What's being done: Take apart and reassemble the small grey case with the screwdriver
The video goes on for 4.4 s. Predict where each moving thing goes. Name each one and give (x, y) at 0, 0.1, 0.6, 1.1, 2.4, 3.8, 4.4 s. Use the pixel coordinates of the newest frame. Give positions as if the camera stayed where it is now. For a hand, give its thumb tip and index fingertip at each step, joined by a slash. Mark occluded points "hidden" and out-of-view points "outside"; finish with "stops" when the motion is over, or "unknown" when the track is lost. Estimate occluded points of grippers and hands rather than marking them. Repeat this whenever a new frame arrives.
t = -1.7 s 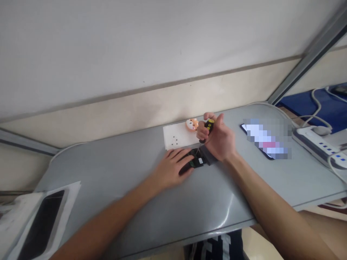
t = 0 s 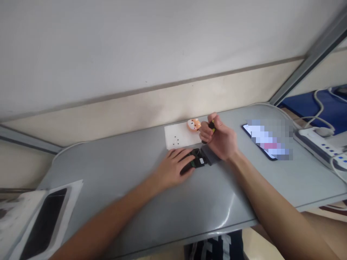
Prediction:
black and yellow screwdriver: (210, 130) (206, 132) (207, 132) (202, 133) (204, 131) (207, 129) (204, 130)
left hand: (194, 168)/(195, 159) (193, 168)/(195, 159) (193, 167)/(195, 159) (194, 169)/(194, 155) (192, 169)/(201, 163) stops
right hand: (214, 115)/(213, 125) (214, 115)/(211, 125) (214, 114)/(211, 123) (207, 119)/(200, 126) (214, 113)/(203, 124) (215, 113)/(204, 123) (211, 118)/(202, 126)

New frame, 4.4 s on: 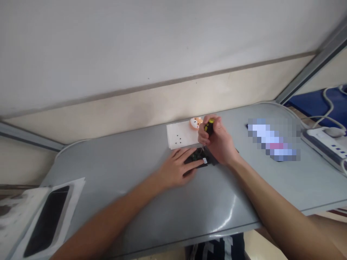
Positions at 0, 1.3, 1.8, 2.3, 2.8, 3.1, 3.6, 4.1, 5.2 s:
left hand: (195, 168)/(204, 163) (195, 169)/(198, 153) stops

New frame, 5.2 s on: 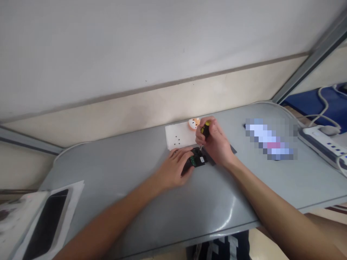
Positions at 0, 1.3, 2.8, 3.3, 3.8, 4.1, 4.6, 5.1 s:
black and yellow screwdriver: (205, 131) (207, 130) (229, 137) (231, 141) (227, 146) (227, 147) (223, 150) (222, 150)
green circuit board: (196, 158) (195, 159) (194, 156) (206, 187) (199, 179) stops
left hand: (192, 167)/(196, 157) (188, 163)/(188, 158) (195, 163)/(197, 148) (210, 194)/(210, 182) (203, 189)/(201, 178) (181, 165)/(184, 162) (172, 162)/(174, 165) (170, 156)/(172, 158)
right hand: (213, 120)/(202, 128) (217, 115)/(208, 127) (220, 134)/(215, 136) (227, 144)/(221, 139) (221, 148)/(219, 145) (221, 147)/(218, 146) (218, 151)/(214, 150) (218, 151)/(212, 148)

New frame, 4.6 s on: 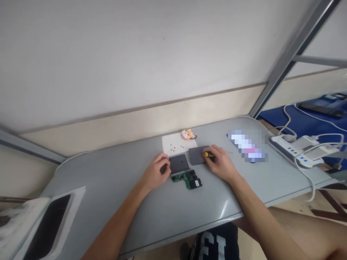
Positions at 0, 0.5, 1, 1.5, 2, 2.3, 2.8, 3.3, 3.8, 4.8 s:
black and yellow screwdriver: (210, 155) (210, 155) (211, 155) (213, 155) (213, 154) (212, 154) (214, 154) (213, 154) (214, 154) (195, 186)
left hand: (168, 166)/(169, 169) (166, 161)/(168, 163) (168, 162)/(169, 164) (167, 161)/(169, 164) (168, 162)/(171, 162) (168, 162)/(171, 163) (168, 163)/(172, 163) (168, 164)/(172, 164) (169, 164)/(173, 164) (162, 161)/(165, 161)
right hand: (206, 156)/(203, 155) (207, 156)/(202, 154) (208, 156)/(204, 155) (209, 157)/(205, 156) (210, 156)/(206, 155) (210, 157)/(205, 155) (211, 156)/(206, 155) (211, 156)/(206, 155) (211, 157)/(207, 155) (191, 192)/(186, 178)

